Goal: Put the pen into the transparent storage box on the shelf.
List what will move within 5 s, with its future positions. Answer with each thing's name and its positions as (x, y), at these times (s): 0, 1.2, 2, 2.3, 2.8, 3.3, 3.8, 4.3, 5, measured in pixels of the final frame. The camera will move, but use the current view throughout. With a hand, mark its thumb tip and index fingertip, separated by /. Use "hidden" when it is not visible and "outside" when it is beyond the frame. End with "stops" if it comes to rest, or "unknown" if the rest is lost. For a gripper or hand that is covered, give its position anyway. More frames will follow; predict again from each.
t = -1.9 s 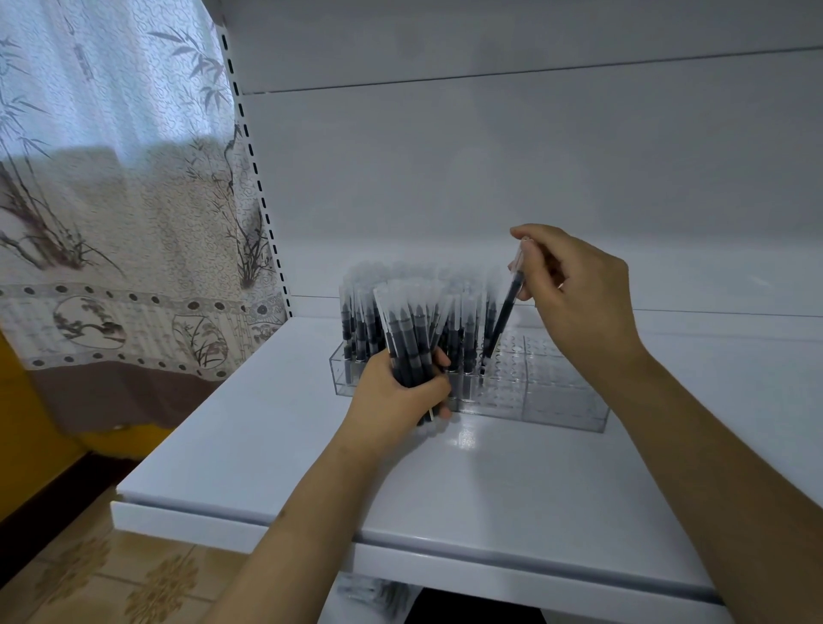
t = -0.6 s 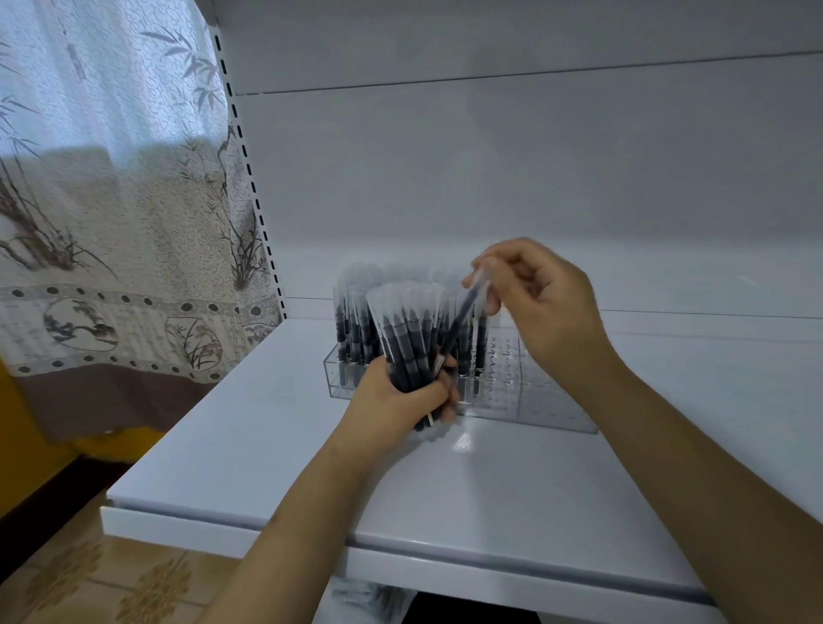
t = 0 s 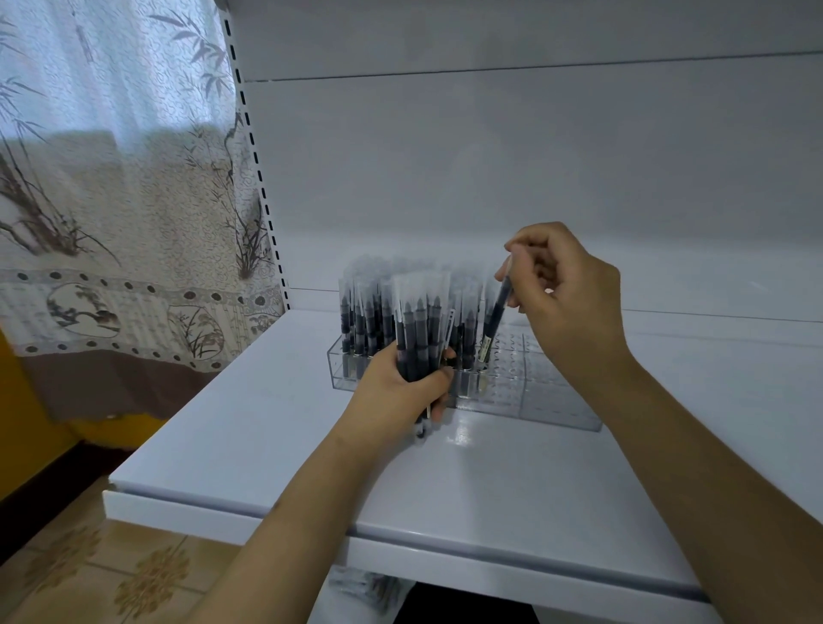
first bunch of black pens: (419, 335) (418, 333) (420, 333) (421, 333) (403, 331) (414, 330) (415, 331) (416, 330) (404, 331)
black pen with clear cap: hidden (537, 288) (506, 307) (502, 313) (507, 313) (507, 313) (507, 313) hidden hidden
black pen with clear cap: hidden hidden hidden hidden (486, 309) (531, 294) (517, 302) (506, 314) hidden
left hand: (444, 369)/(444, 360) (455, 357)/(463, 360) (454, 355)/(462, 365) (453, 357)/(461, 367) (449, 346)/(459, 351) (448, 342)/(448, 359) (449, 342)/(447, 358) (438, 349)/(442, 359) (440, 341)/(454, 345)
right hand: (517, 250)/(510, 250) (551, 219)/(566, 243) (511, 269)/(522, 278) (511, 265)/(521, 274) (521, 240)/(511, 254) (553, 233)/(542, 237) (526, 241)/(517, 236) (505, 256)/(499, 253) (560, 218)/(569, 214)

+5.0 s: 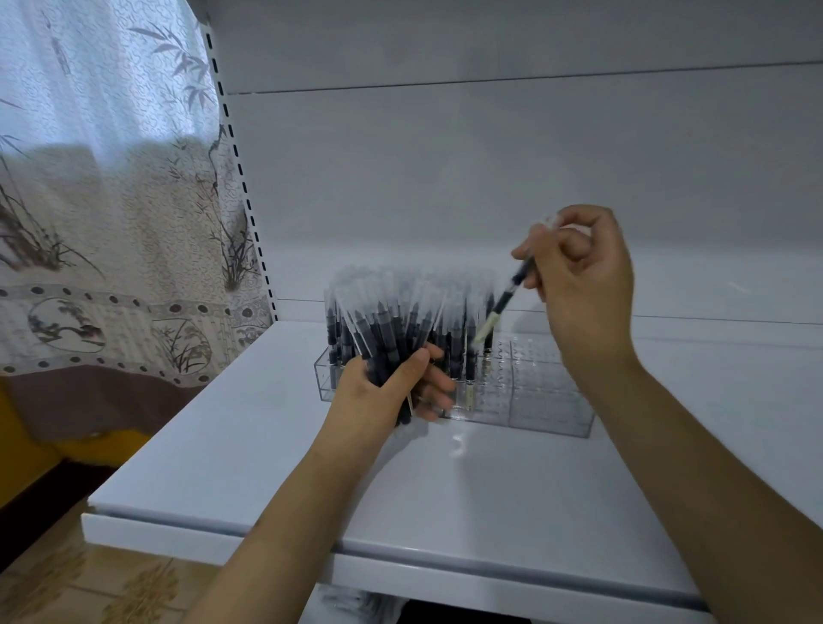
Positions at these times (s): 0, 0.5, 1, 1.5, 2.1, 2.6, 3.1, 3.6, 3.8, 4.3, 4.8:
black pen with clear cap: (513, 284) (491, 324) hidden hidden hidden hidden hidden hidden hidden hidden hidden
black pen with clear cap: hidden hidden (431, 331) (511, 304) (487, 336) (489, 338) hidden hidden hidden hidden hidden
black pen with clear cap: hidden hidden hidden hidden hidden (464, 306) (492, 323) (489, 337) (488, 341) hidden hidden
black pen with clear cap: hidden hidden hidden hidden hidden hidden hidden hidden hidden (433, 331) (501, 319)
left hand: (425, 352)/(440, 355) (420, 347)/(441, 347) (424, 348)/(445, 347) (419, 347)/(439, 337) (421, 350)/(442, 342) (435, 364)/(453, 353) (428, 355)/(446, 352) (429, 354)/(446, 361) (434, 356)/(445, 372) (439, 352)/(439, 381) (435, 351)/(426, 378)
right hand: (541, 227)/(550, 223) (489, 279)/(481, 263) (439, 305)/(448, 286) (526, 251)/(526, 252) (486, 279)/(493, 287) (482, 272)/(481, 276) (499, 279)/(496, 260) (487, 290)/(490, 287) (482, 295)/(490, 295) (438, 314)/(448, 310) (512, 255)/(517, 238)

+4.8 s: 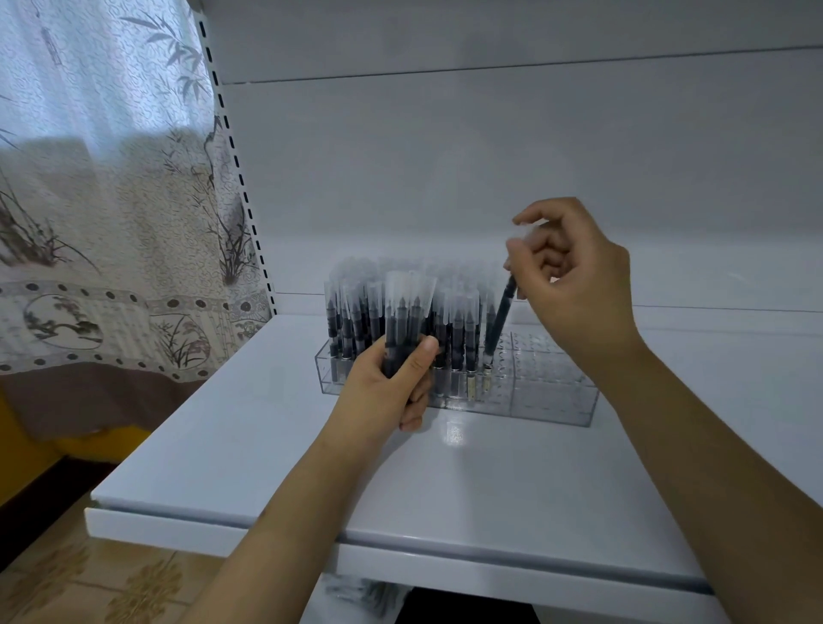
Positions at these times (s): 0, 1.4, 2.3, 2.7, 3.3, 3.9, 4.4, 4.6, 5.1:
first bunch of black pens: (405, 335) (458, 335) (452, 358) (451, 361) (447, 361) (445, 356) (436, 359) (434, 361) (439, 356)
black pen with clear cap: hidden (485, 315) (517, 286) (508, 310) hidden hidden hidden hidden hidden
black pen with clear cap: hidden hidden hidden hidden hidden hidden (478, 347) (489, 344) (527, 309)
left hand: (437, 342)/(428, 368) (497, 340)/(491, 354) (481, 361)/(500, 367) (479, 364)/(500, 364) (483, 365)/(504, 369) (472, 357)/(468, 385) (468, 358)/(493, 376) (466, 357)/(495, 371) (461, 358)/(451, 382)
right hand: (514, 244)/(519, 227) (502, 295)/(506, 298) (517, 262)/(518, 273) (503, 294)/(518, 310) (552, 250)/(541, 262) (509, 274)/(516, 294) (485, 295)/(488, 316) (501, 282)/(491, 295) (542, 257)/(533, 273)

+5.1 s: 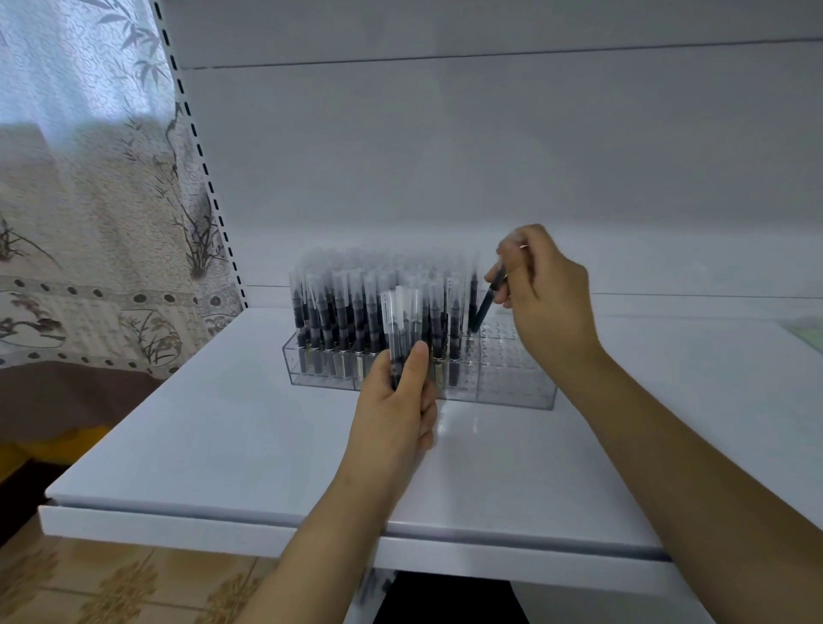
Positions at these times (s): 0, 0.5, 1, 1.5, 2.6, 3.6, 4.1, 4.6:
first bunch of black pens: (404, 344) (407, 344) (410, 346) (410, 345) (417, 342) (422, 342) (426, 344) (415, 341)
black pen with clear cap: (490, 296) (472, 311) hidden hidden hidden hidden hidden hidden
black pen with clear cap: hidden hidden (456, 331) (492, 299) hidden hidden hidden hidden
black pen with clear cap: hidden hidden hidden hidden (507, 292) (470, 325) hidden hidden
left hand: (425, 345)/(416, 368) (426, 345)/(427, 360) (432, 347)/(434, 374) (423, 349)/(434, 375) (428, 349)/(457, 355) (433, 350)/(464, 358) (437, 351)/(468, 361) (413, 355)/(432, 375)
right hand: (504, 245)/(496, 261) (504, 241)/(512, 281) (483, 250)/(486, 282) (511, 241)/(503, 256) (538, 232)/(531, 248) (473, 266)/(489, 273) (536, 224)/(530, 248) (500, 251)/(503, 266)

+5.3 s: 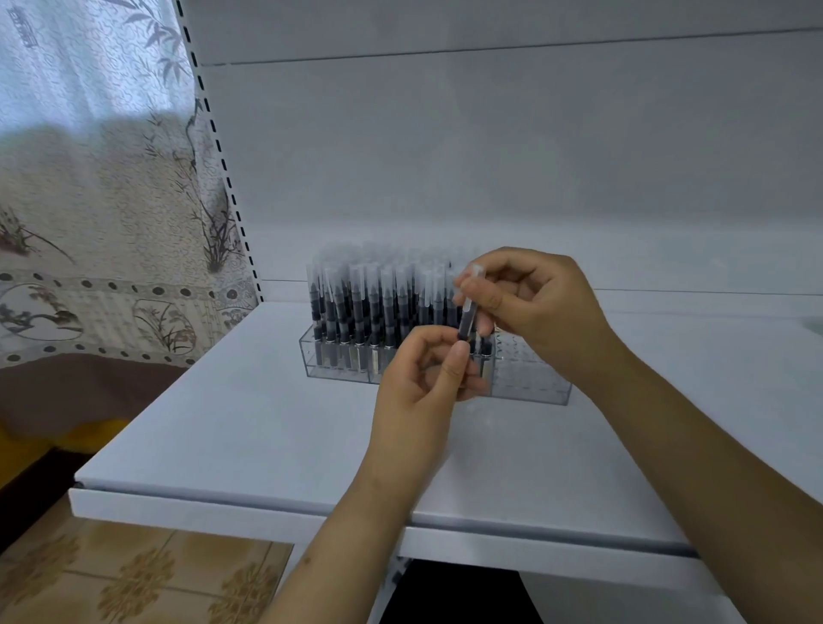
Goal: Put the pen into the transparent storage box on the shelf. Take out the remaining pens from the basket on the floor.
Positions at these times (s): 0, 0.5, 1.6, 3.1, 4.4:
black pen with clear cap: (467, 319) (526, 274) (507, 290) stops
left hand: (461, 345)/(467, 343) (469, 387)/(476, 351) (312, 373)/(291, 327) outside outside
right hand: (465, 279)/(467, 286) (546, 223)/(545, 230) (150, 175)/(186, 152) outside outside

